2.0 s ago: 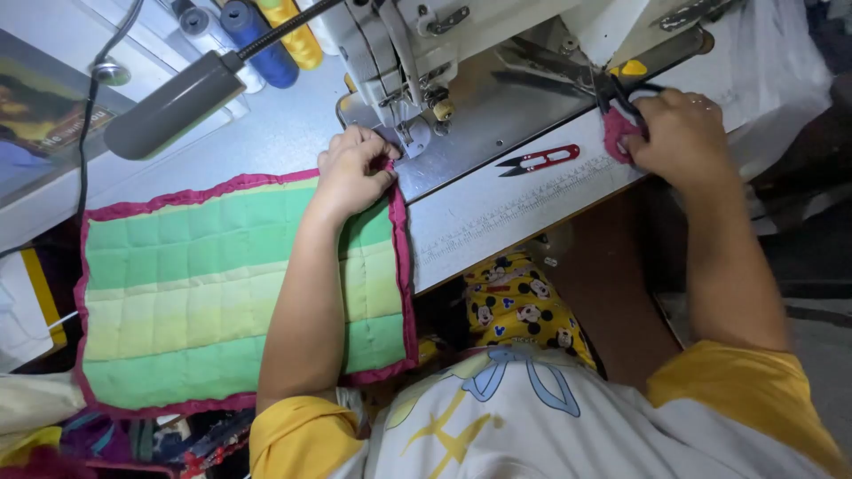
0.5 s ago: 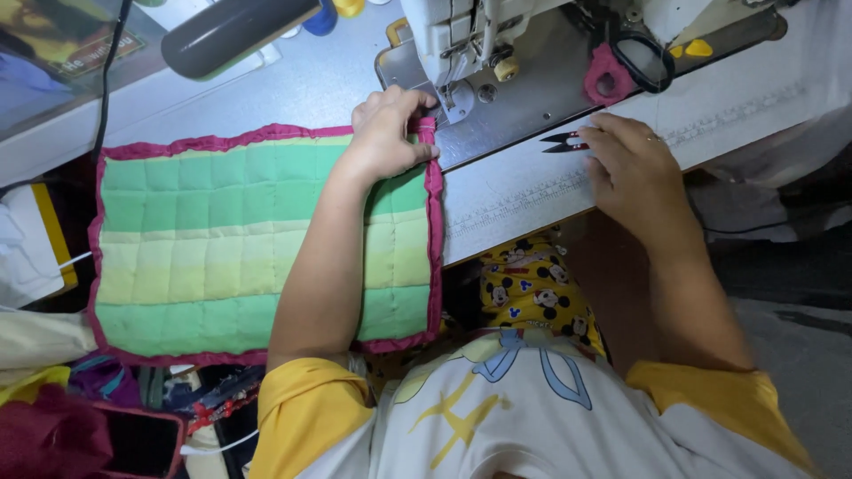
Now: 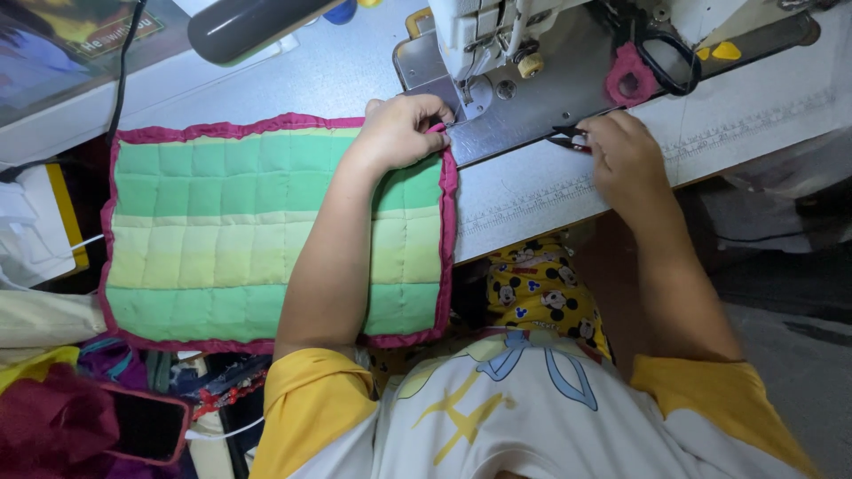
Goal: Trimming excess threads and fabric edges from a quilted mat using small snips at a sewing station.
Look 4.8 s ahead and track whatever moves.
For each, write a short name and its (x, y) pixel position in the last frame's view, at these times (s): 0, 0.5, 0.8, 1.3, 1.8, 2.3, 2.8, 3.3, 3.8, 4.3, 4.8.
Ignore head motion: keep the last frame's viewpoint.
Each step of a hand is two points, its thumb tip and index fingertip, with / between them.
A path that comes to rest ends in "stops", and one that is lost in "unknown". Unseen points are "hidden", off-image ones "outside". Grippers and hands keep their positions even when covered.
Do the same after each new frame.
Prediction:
small red thread snips: (575, 138) (467, 125) (466, 125) (502, 109) (501, 99) (507, 105) (467, 125) (467, 124) (455, 125) (468, 120) (470, 138)
left hand: (444, 143)/(447, 127) (419, 125)/(436, 108) (440, 131)/(435, 108) (423, 135)/(447, 124) (425, 134)/(437, 121) (428, 140)/(461, 117) (429, 143)/(464, 102) (429, 142)/(462, 100) (432, 140)/(460, 92) (431, 152)/(449, 86) (426, 150)/(438, 135)
right hand: (593, 130)/(580, 128) (475, 138)/(449, 116) (467, 119)/(456, 128) (488, 104)/(484, 111) (495, 100)/(491, 94) (490, 103)/(497, 99) (472, 136)/(477, 128) (463, 132)/(473, 122) (454, 136)/(462, 124) (474, 125)/(474, 129) (460, 148)/(454, 123)

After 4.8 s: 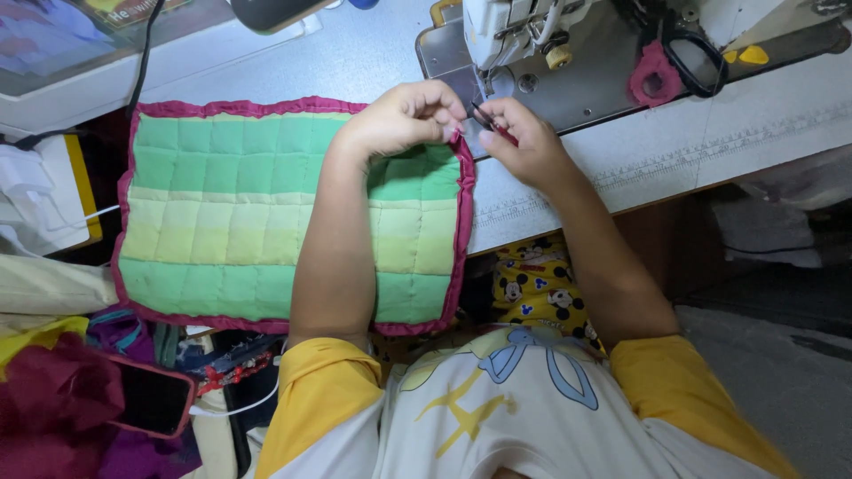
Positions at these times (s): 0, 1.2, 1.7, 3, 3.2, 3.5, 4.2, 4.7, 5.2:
green striped quilted mat with magenta border: (293, 217) (293, 215) (286, 215) (270, 218) stops
small red thread snips: (494, 126) (457, 133) (563, 102) (610, 104) stops
left hand: (449, 135)/(463, 120) (449, 150)/(480, 100) (434, 157)/(467, 134) (401, 103)/(407, 92) (399, 103)/(409, 89) (401, 104)/(409, 90) (425, 100)/(430, 67) (425, 93)/(419, 61) (478, 130)/(489, 82)
right hand: (483, 135)/(478, 110) (468, 136)/(470, 138) (563, 108)/(574, 104) (485, 78)/(502, 78) (488, 77)/(499, 85) (492, 94)/(511, 102) (472, 145)/(477, 91) (558, 90)/(565, 68) (514, 88)/(499, 87)

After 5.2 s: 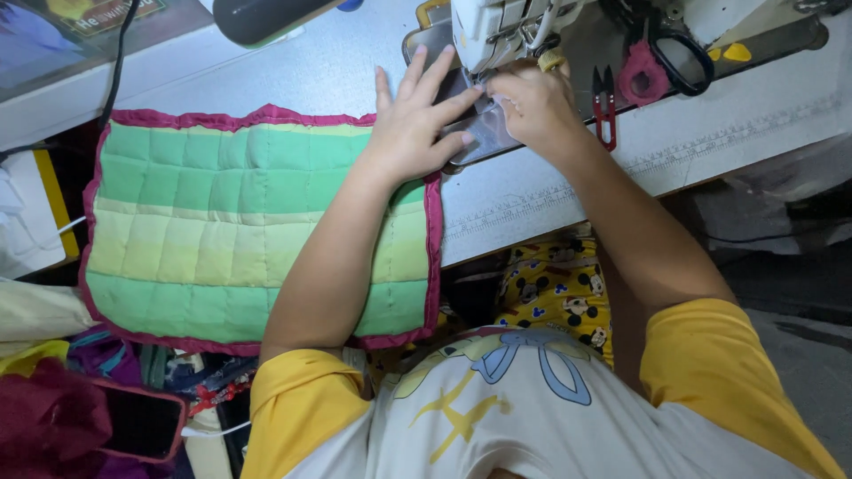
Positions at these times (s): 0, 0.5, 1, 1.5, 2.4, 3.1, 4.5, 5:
green striped quilted mat with magenta border: (261, 229) (261, 229) (261, 229) (261, 229) (261, 229) (289, 231) (256, 217) (256, 217)
left hand: (470, 139)/(480, 90) (479, 138)/(481, 97) (481, 130)/(480, 93) (419, 74)/(430, 66) (381, 124)/(376, 107) (330, 182)/(284, 140) (307, 117)/(271, 84) (304, 117)/(269, 85)
right hand: (505, 94)/(490, 93) (516, 105)/(502, 116) (500, 72)/(487, 46) (519, 59)/(543, 25) (566, 235)/(559, 217) (390, 268)/(382, 204) outside outside

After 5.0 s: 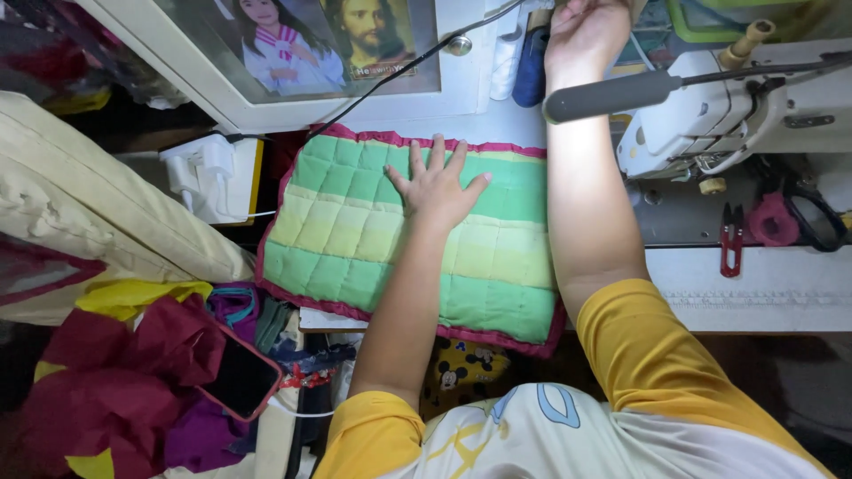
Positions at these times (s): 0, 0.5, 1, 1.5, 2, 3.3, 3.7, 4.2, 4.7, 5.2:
green striped quilted mat with magenta border: (413, 237) (413, 237) (413, 237) (420, 252) (420, 255) (446, 269) (446, 259) (445, 252) (441, 262) (432, 265)
small red thread snips: (731, 239) (731, 239) (731, 239) (731, 239) (731, 239) (699, 269) (642, 270) (628, 257) (637, 245) (626, 236)
blue-handled tool: hidden hidden (555, 81) (531, 120) hidden hidden hidden hidden hidden hidden
left hand: (489, 172)/(462, 142) (484, 171)/(459, 142) (488, 171)/(459, 139) (486, 200)/(475, 168) (364, 187)/(338, 164) (610, 256)/(604, 251) (603, 243)/(596, 249) (604, 243)/(597, 248) (576, 237)/(572, 241) (547, 217)/(529, 218)
right hand: outside outside/(622, 6) (609, 73)/(593, 84) (476, 264)/(491, 213) (601, 313)/(612, 284) (717, 269)/(704, 255) (630, 273)/(644, 267) (625, 261)/(638, 262) (612, 248)/(628, 250) (611, 237)/(622, 238)

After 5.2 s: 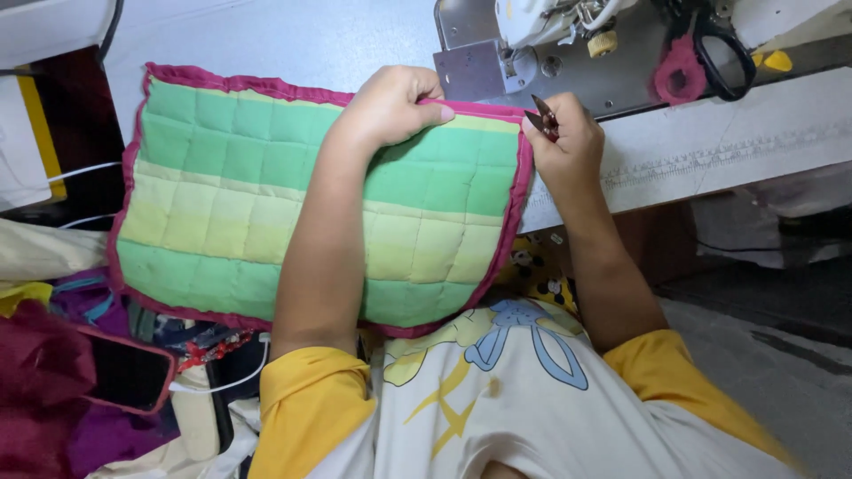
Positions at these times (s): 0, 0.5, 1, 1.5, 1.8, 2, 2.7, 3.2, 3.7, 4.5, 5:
green striped quilted mat with magenta border: (319, 204) (322, 196) (306, 189) (297, 177) (298, 177) (297, 179) (291, 179) (291, 176) (289, 172) (291, 172) (297, 169)
small red thread snips: (545, 120) (549, 124) (502, 133) (435, 119) (421, 130) (414, 130) (385, 129) (452, 120) (425, 106) (394, 102) (439, 80)
left hand: (450, 113)/(427, 119) (372, 89)/(371, 93) (420, 100)/(414, 109) (418, 92)/(415, 105) (412, 94)/(409, 105) (401, 85)/(412, 90) (385, 93)/(387, 70) (384, 95)/(388, 74) (379, 94)/(385, 73) (384, 96)/(388, 74) (406, 105)/(406, 75)
right hand: (528, 124)/(540, 123) (535, 125)/(544, 126) (496, 125)/(485, 120) (427, 108)/(427, 99) (449, 112)/(431, 112) (444, 114)/(444, 127) (414, 107)/(398, 102) (445, 127)/(442, 138) (435, 131)/(442, 101) (406, 115)/(421, 109) (431, 106)/(446, 80)

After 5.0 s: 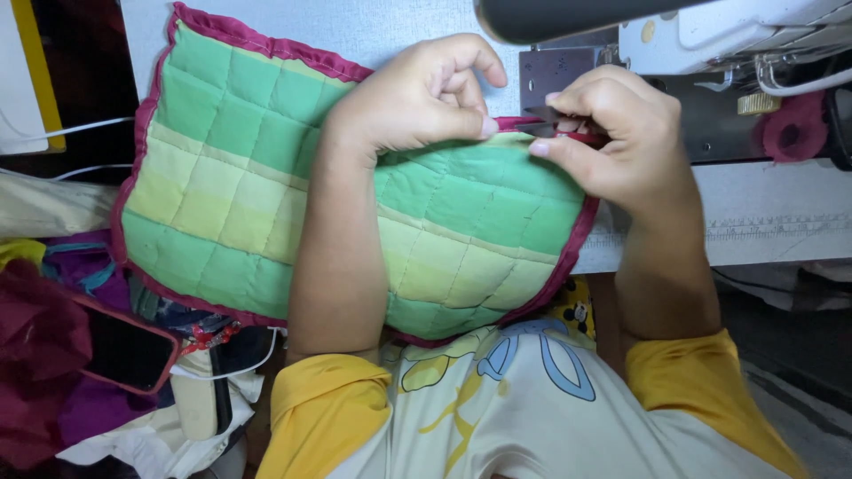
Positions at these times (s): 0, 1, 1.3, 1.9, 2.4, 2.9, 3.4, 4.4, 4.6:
green striped quilted mat with magenta border: (353, 185) (349, 187) (348, 189) (346, 190) (349, 195) (350, 191) (356, 200) (360, 218) (359, 209)
small red thread snips: (559, 129) (563, 162) (476, 168) (508, 177) (701, 302) (639, 233) (516, 229) (637, 285) (560, 272)
left hand: (494, 131)/(502, 96) (476, 108)/(501, 90) (479, 89)/(504, 86) (478, 121)/(505, 93) (480, 121)/(499, 110) (489, 122)/(485, 99) (489, 70)/(456, 73) (535, 202)/(518, 129) (530, 178)/(519, 113)
right hand: (526, 142)/(552, 114) (527, 136)/(525, 139) (490, 128)/(486, 134) (536, 145)/(502, 135) (654, 309)/(653, 317) (642, 227)/(615, 193) (548, 217)/(530, 211) (616, 282)/(607, 266) (553, 273)/(558, 253)

